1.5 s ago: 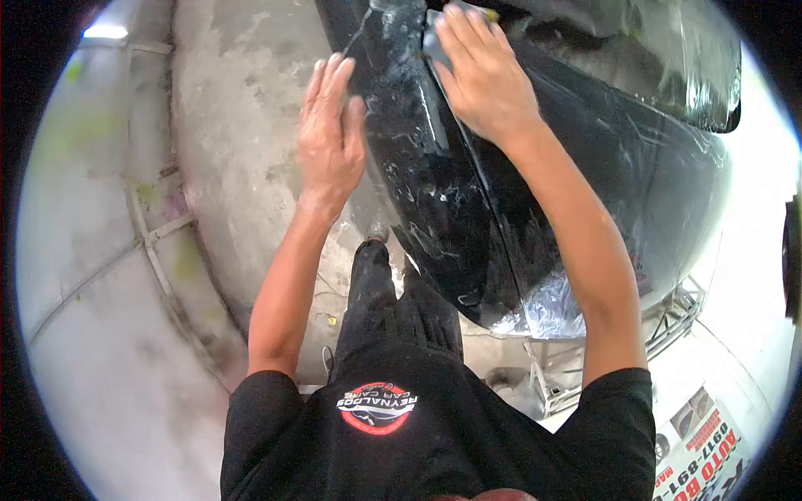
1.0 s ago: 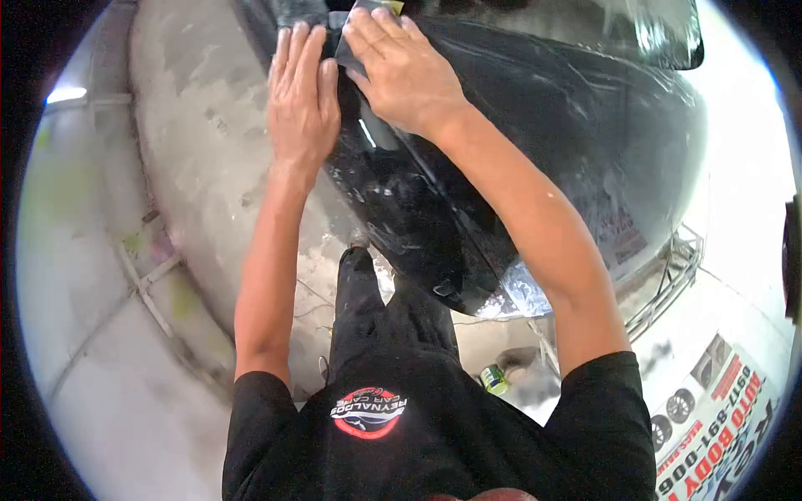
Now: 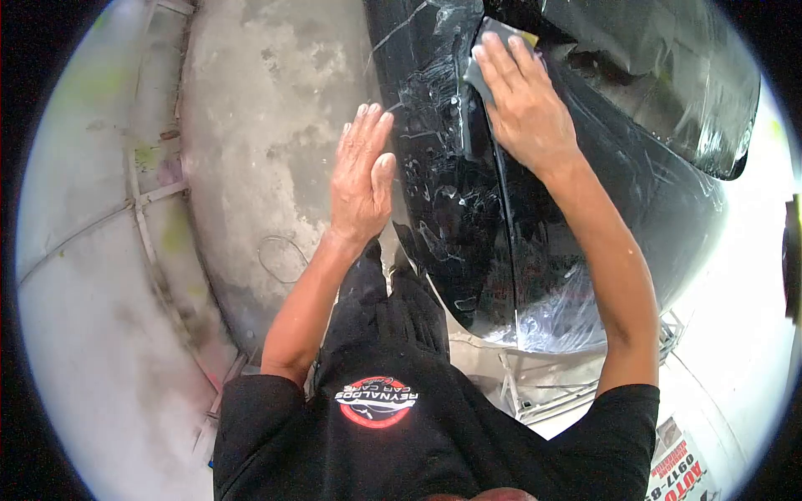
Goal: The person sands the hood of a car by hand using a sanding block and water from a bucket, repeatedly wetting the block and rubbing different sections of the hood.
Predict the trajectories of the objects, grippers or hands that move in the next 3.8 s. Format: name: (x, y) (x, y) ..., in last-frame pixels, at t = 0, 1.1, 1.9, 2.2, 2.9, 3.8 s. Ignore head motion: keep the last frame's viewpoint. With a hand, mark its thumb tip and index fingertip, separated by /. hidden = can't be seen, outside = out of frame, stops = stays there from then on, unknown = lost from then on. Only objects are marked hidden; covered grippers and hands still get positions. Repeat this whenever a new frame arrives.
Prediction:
yellow sanding block wrapped in grey sandpaper: (500, 56) (500, 51) (544, 77) (564, 269) (602, 369) (591, 383)
left hand: (390, 154)/(389, 115) (405, 155)/(411, 118) (493, 89)/(491, 45) (569, 104)/(567, 45) (552, 352)/(579, 326) (579, 376)/(599, 383)
right hand: (493, 94)/(484, 53) (484, 89)/(482, 43) (509, 103)/(539, 60) (547, 306)/(565, 275) (594, 382)/(600, 369) (601, 387)/(594, 368)

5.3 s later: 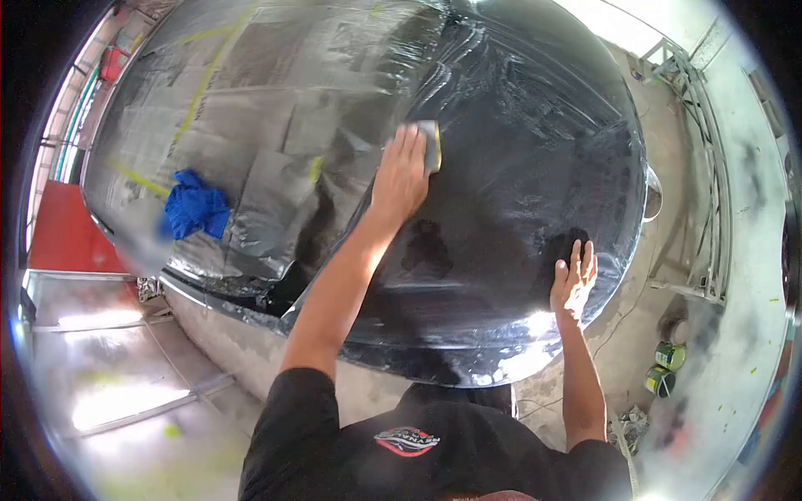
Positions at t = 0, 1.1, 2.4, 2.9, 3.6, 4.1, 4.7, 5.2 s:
yellow sanding block wrapped in grey sandpaper: (421, 147) (449, 45) (453, 75) (417, 196) (450, 243) (624, 273) (625, 291) (615, 292)
left hand: (426, 167)/(421, 134) (452, 50)/(452, 38) (448, 84)/(454, 63) (402, 207)/(433, 181) (439, 256)/(466, 241) (617, 286)/(624, 282) (613, 304)/(619, 301) (607, 305)/(609, 299)
right hand: (562, 262)/(578, 242) (559, 260)/(578, 241) (559, 259)/(577, 239) (552, 265)/(575, 244) (594, 290)/(614, 284) (609, 306)/(620, 298) (618, 314)/(619, 306) (613, 316)/(619, 306)

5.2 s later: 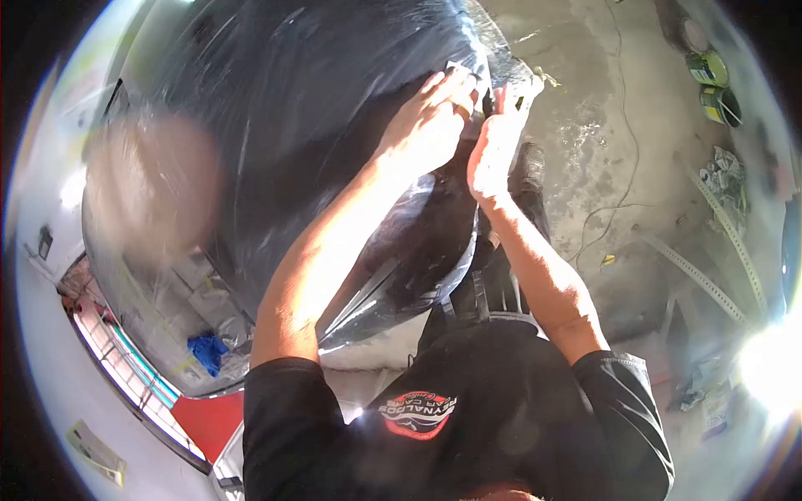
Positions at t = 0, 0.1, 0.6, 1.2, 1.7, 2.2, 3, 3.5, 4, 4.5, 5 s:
yellow sanding block wrapped in grey sandpaper: (461, 90) (416, 145) (437, 145) (465, 94) outside outside outside outside outside outside (386, 11)
left hand: (463, 120)/(466, 105) (419, 186)/(428, 162) (445, 166)/(449, 147) (469, 132)/(470, 115) outside outside outside outside outside outside (377, 24)/outside
right hand: (493, 123)/(504, 92) (497, 122)/(510, 92) (504, 115)/(513, 87) (538, 113)/(525, 89) (476, 101)/(486, 76) (483, 94)/(493, 72) (477, 105)/(470, 103) (483, 101)/(488, 74) (466, 106)/(469, 111) (472, 104)/(465, 96) (474, 101)/(489, 71)

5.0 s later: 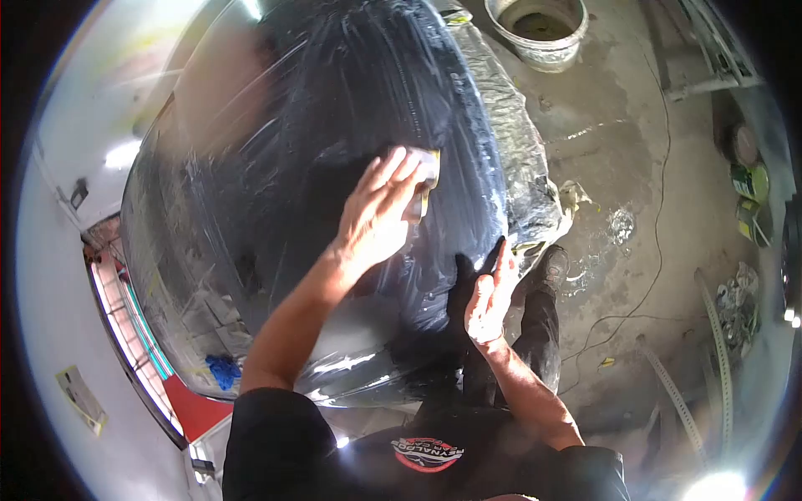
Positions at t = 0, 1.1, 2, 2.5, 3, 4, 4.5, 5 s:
yellow sanding block wrapped in grey sandpaper: (416, 179) (345, 212) (322, 73) (412, 299) (448, 188) (281, 173) (391, 118) (250, 182)
left hand: (406, 192)/(416, 164) (342, 229)/(343, 195) (336, 79)/(329, 62) (413, 316)/(416, 301) (247, 292)/(228, 281) (238, 291)/(224, 283) stops
right hand: (484, 277)/(507, 246) (482, 277)/(504, 246) (478, 280)/(507, 246) (445, 308)/(387, 275) (417, 190)/(441, 158) (286, 187)/(263, 161) (387, 133)/(378, 102) (261, 197)/(242, 182)

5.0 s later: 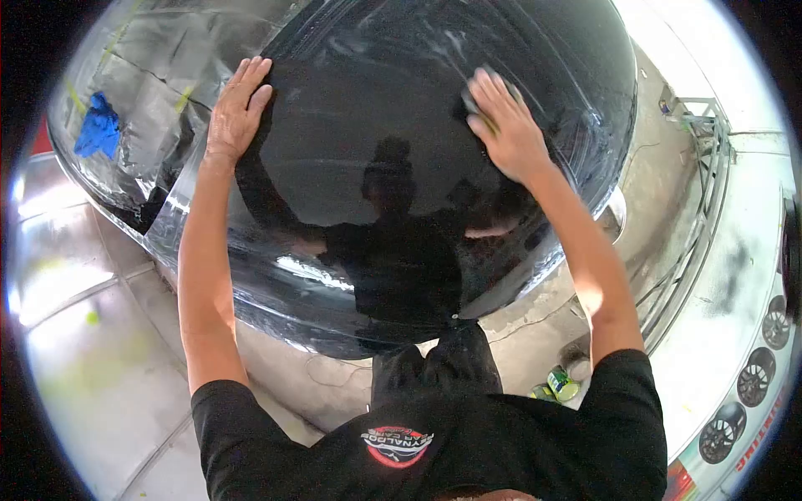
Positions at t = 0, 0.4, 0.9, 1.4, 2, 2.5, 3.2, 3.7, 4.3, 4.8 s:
yellow sanding block wrapped in grey sandpaper: (486, 103) (426, 37) (521, 120) (518, 66) outside outside outside outside (511, 17) (498, 20)
right hand: (471, 122)/(476, 84) (414, 59)/(412, 24) (507, 139)/(511, 97) (503, 79)/(505, 48) (432, 5)/outside outside outside outside (497, 19)/outside (494, 37)/(484, 10)

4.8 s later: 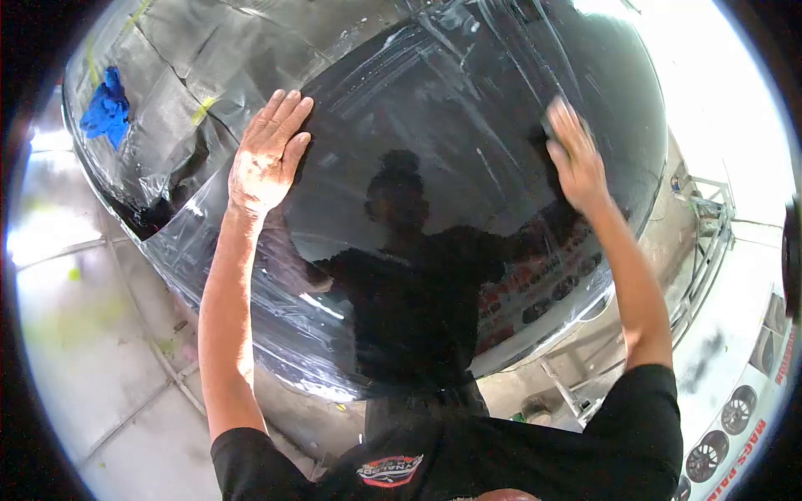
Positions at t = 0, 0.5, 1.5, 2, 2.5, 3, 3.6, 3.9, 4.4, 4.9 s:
yellow sanding block wrapped in grey sandpaper: (561, 125) (499, 75) (543, 303) (451, 97) (441, 30) (446, 18) (452, 11) (280, 148) (330, 139) (406, 81)
left hand: (303, 132)/(309, 100) (302, 132)/(308, 102) (410, 137)/(393, 92) (237, 223)/(220, 188) (238, 202)/(219, 164) unknown
right hand: (551, 142)/(551, 109) (480, 101)/(489, 58) (523, 310)/(545, 282) (412, 114)/(444, 77) (411, 33)/(435, 18) (429, 22)/(448, 7) (434, 14)/outside (277, 174)/(273, 134) (322, 163)/(331, 124) (383, 89)/(408, 60)

